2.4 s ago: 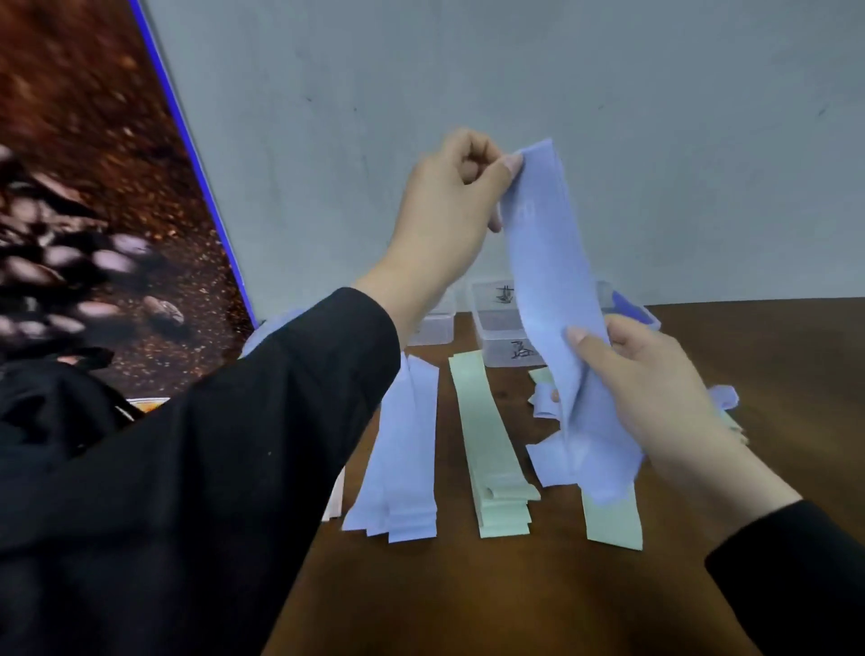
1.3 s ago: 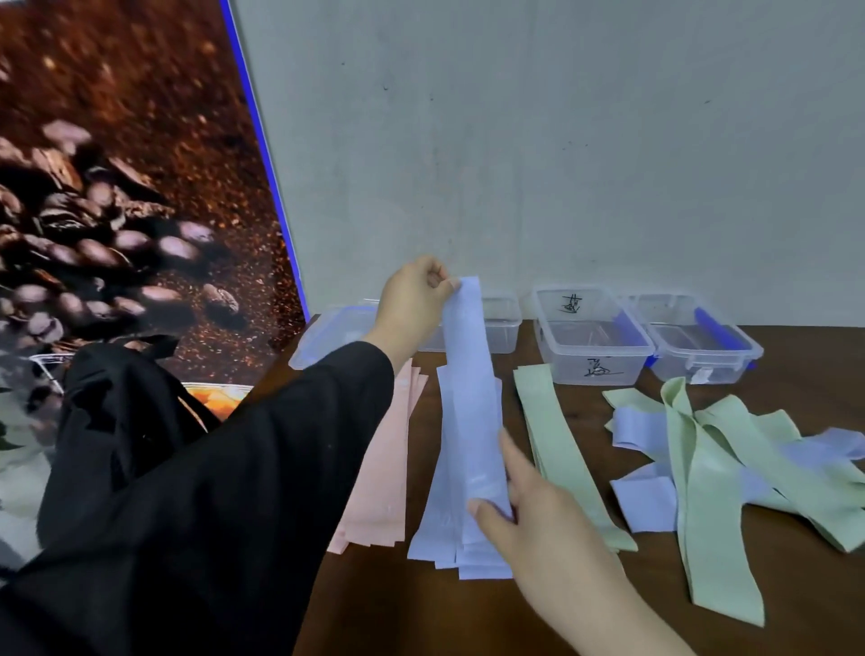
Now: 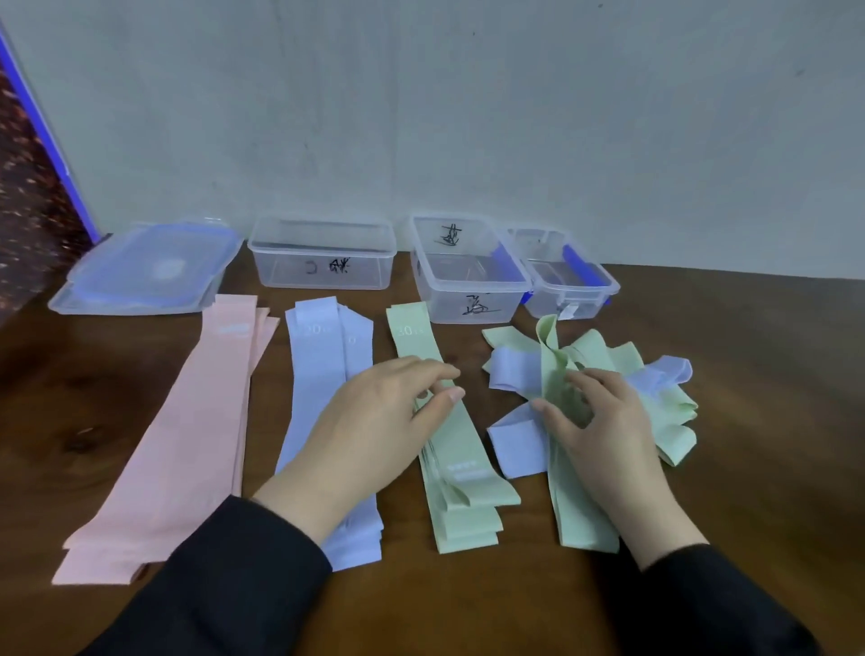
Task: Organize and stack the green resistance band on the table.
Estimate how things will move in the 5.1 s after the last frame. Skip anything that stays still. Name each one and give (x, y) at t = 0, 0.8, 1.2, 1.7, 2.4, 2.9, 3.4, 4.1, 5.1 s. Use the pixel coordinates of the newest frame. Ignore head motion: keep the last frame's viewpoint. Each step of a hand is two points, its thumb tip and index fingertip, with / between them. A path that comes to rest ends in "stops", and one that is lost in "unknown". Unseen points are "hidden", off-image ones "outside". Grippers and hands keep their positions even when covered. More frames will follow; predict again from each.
green resistance band: (565, 446) (563, 427) (607, 380) (554, 433) (532, 316) (450, 408) (454, 463) stops
green resistance band: (649, 403) (649, 403) (649, 403) (649, 403) (649, 403) (649, 403) (649, 403) (623, 382) (624, 375)
left hand: (455, 386)/(460, 369) (452, 382)/(459, 372) (456, 379)/(462, 362) (438, 340)/(464, 346) (455, 148)/(464, 113) (406, 268)/(408, 246) (465, 389)/(464, 369) (483, 396)/(486, 378) (507, 402)/(512, 372)
right hand: (539, 403)/(566, 378) (531, 381)/(562, 366) (650, 349)/(623, 345) (552, 354)/(519, 376) (527, 412)/(494, 388) (465, 448)/(465, 416) (513, 456)/(516, 429) (641, 394)/(639, 377) (615, 331)/(616, 325)

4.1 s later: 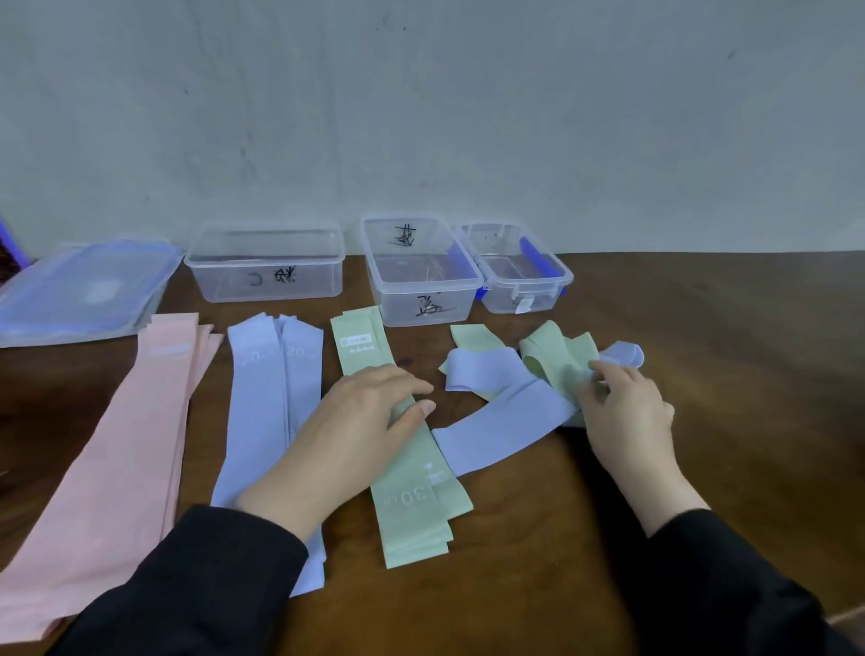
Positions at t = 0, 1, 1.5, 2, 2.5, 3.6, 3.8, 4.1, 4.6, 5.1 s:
green resistance band: (574, 372) (554, 370) (437, 385) (404, 404) (441, 384) (421, 366) (384, 395) (366, 428) (386, 406) (423, 358)
left hand: (428, 400)/(434, 380) (447, 404)/(455, 372) (431, 372)/(419, 395) (401, 348)/(399, 381) (452, 321)/(456, 322) (341, 137)/(341, 151) (329, 225)/(329, 232) (336, 327)/(336, 320) (349, 260)/(364, 271) (377, 121)/(395, 136)
right hand: (595, 382)/(594, 365) (552, 323)/(553, 317) (471, 323)/(453, 324) (458, 378)/(439, 369) (467, 336)/(484, 327) (422, 434)/(408, 389) (408, 453)/(405, 400) (403, 492)/(399, 472) (407, 468)/(415, 397) (427, 422)/(407, 427)

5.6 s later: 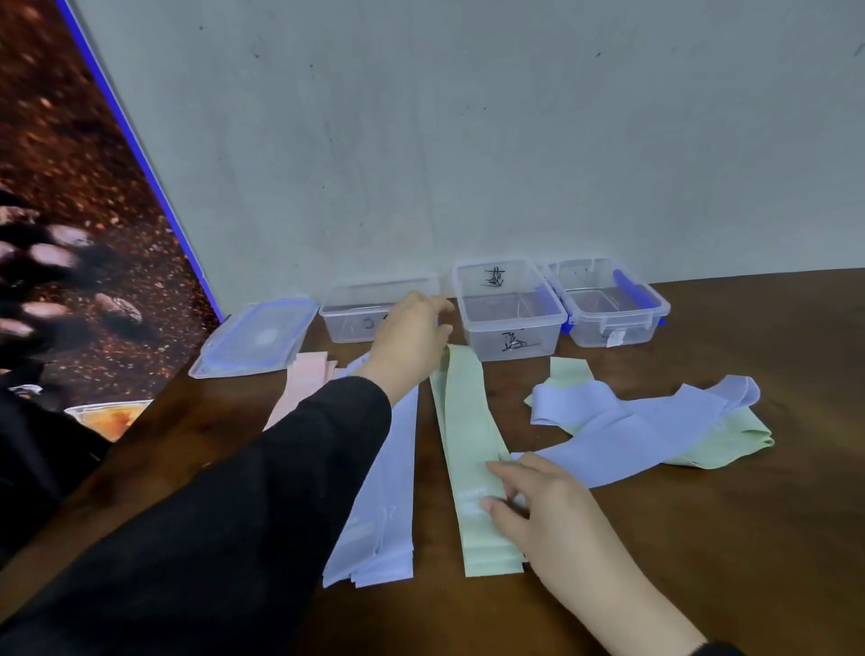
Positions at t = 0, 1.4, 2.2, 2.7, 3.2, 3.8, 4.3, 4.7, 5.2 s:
green resistance band: (474, 446) (379, 437) stops
blue resistance band: (624, 438) (656, 403) (306, 419) (298, 396) (377, 484) (377, 484) (377, 484) (377, 484) hidden
blue resistance band: (578, 406) (578, 406) (578, 406) (578, 406) (578, 406) (651, 414) (611, 400) (591, 342) (331, 409)
left hand: (446, 325)/(451, 313) (610, 347)/(607, 364) (339, 223)/(338, 246) (301, 227)/(302, 245) (398, 402)/(395, 407) (488, 370)/(488, 369) (587, 360)/(582, 365) (532, 204)/(534, 233) (337, 221)/(346, 237)
right hand: (481, 491)/(481, 451) (611, 423)/(639, 446) (362, 434)/(345, 427) (342, 495)/(346, 451) (400, 467)/(413, 444) (562, 399)/(559, 406) (618, 360)/(592, 373) (592, 355)/(602, 382) (373, 457)/(368, 435)

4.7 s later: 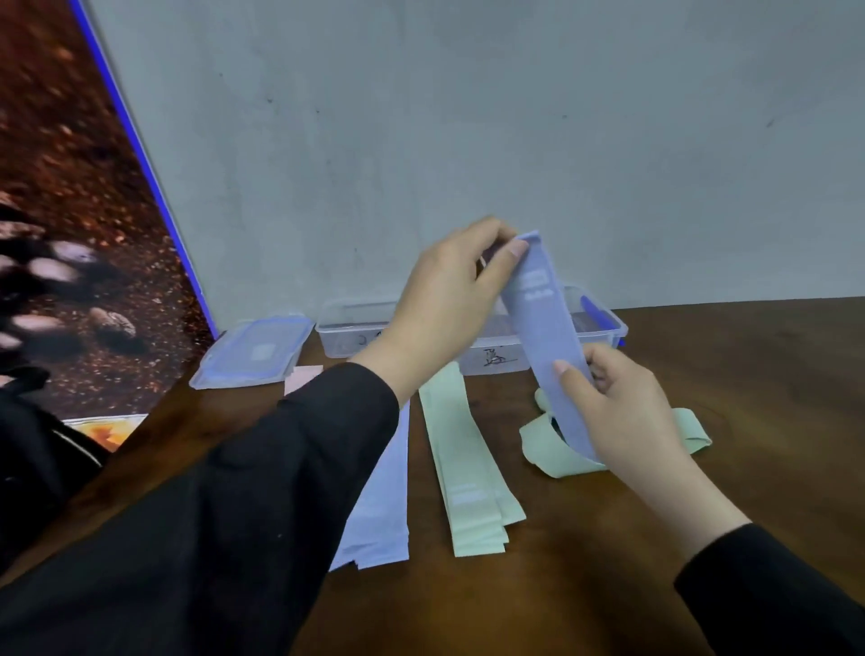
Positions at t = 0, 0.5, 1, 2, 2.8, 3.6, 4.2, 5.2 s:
blue resistance band: (554, 345) (382, 394) (373, 468) (389, 417) stops
green resistance band: (568, 457) (568, 457) (568, 457) (590, 409) (573, 398) (580, 383) (487, 363) (482, 482)
left hand: (511, 242)/(512, 264) (349, 248)/(355, 262) (380, 409)/(388, 408) (545, 383)/(535, 379) (507, 381)/(522, 352) (540, 343)/(551, 348) (435, 229)/(441, 240) (481, 405)/(478, 398)
right hand: (559, 362)/(567, 386) (379, 445)/(375, 427) (380, 486)/(385, 469) (546, 433)/(535, 418) (543, 430)/(529, 416) (544, 402)/(550, 366) (487, 425)/(473, 411) (510, 534)/(533, 520)

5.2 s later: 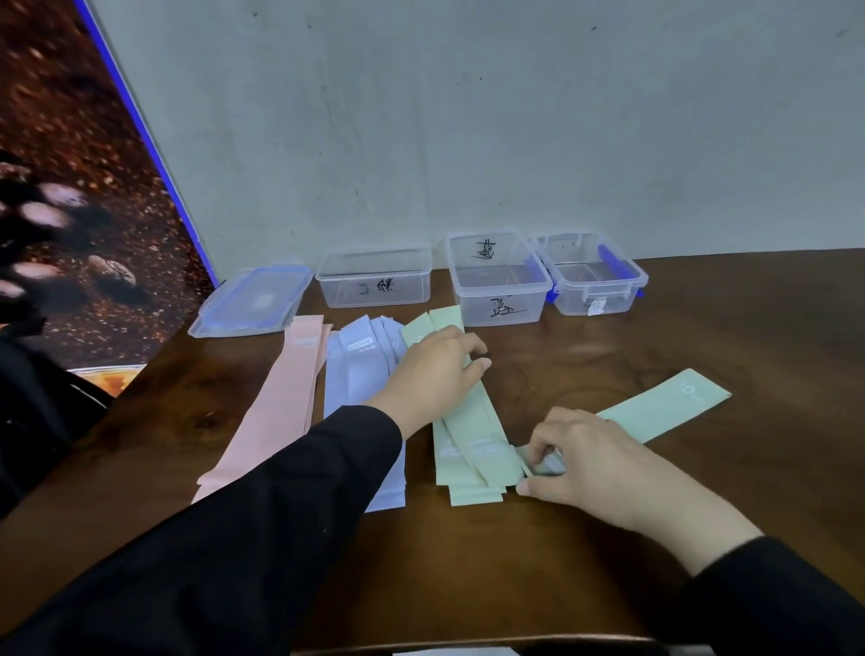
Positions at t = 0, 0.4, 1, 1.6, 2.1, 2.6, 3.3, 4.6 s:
green resistance band: (635, 418) (649, 412) (555, 372) (467, 335) (455, 402) (451, 405) (451, 405) (455, 390)
left hand: (486, 355)/(483, 349) (537, 368)/(513, 398) (529, 286)/(529, 309) (411, 189)/(406, 211) (436, 346)/(429, 336) (445, 376)/(443, 347) (402, 406)/(405, 356) (464, 420)/(467, 427)
right hand: (511, 485)/(536, 472) (568, 414)/(573, 428) (539, 351)/(535, 335) (484, 385)/(472, 363) (473, 396)/(478, 375) (468, 390)/(469, 363) (468, 391)/(463, 367) (470, 470)/(474, 482)

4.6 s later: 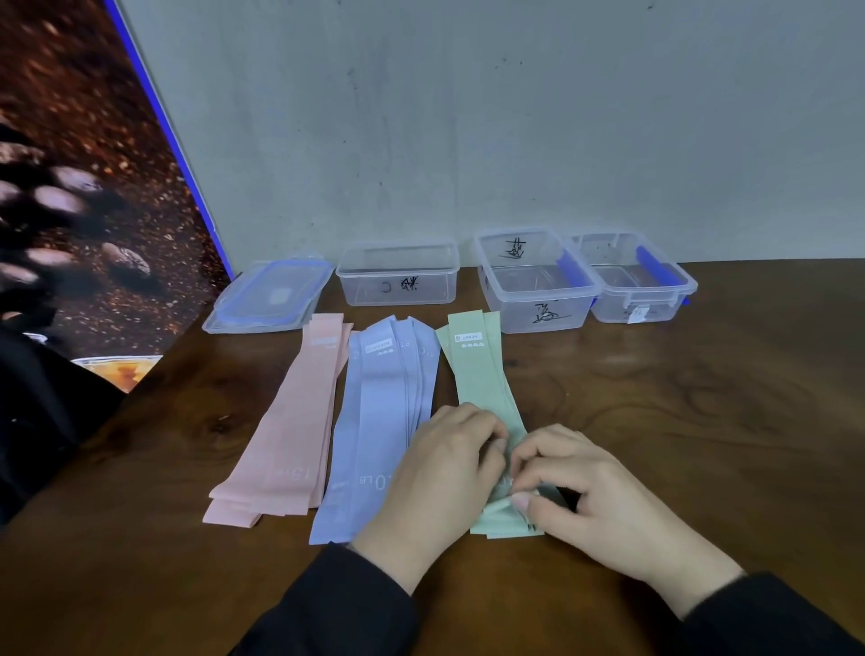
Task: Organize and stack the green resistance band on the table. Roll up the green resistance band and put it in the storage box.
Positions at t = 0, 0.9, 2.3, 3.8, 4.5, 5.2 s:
green resistance band: (492, 406) (544, 352) (625, 418) (635, 435) (632, 429) (641, 431)
left hand: (501, 439)/(504, 447) (571, 261)/(575, 272) (638, 492)/(632, 481) (640, 536)/(624, 529) (632, 520)/(623, 519) (630, 502)/(623, 506)
right hand: (510, 498)/(514, 511) (559, 303)/(569, 341) (672, 393)/(632, 377) (661, 541)/(652, 543) (661, 534)/(646, 527) (662, 520)/(648, 519)

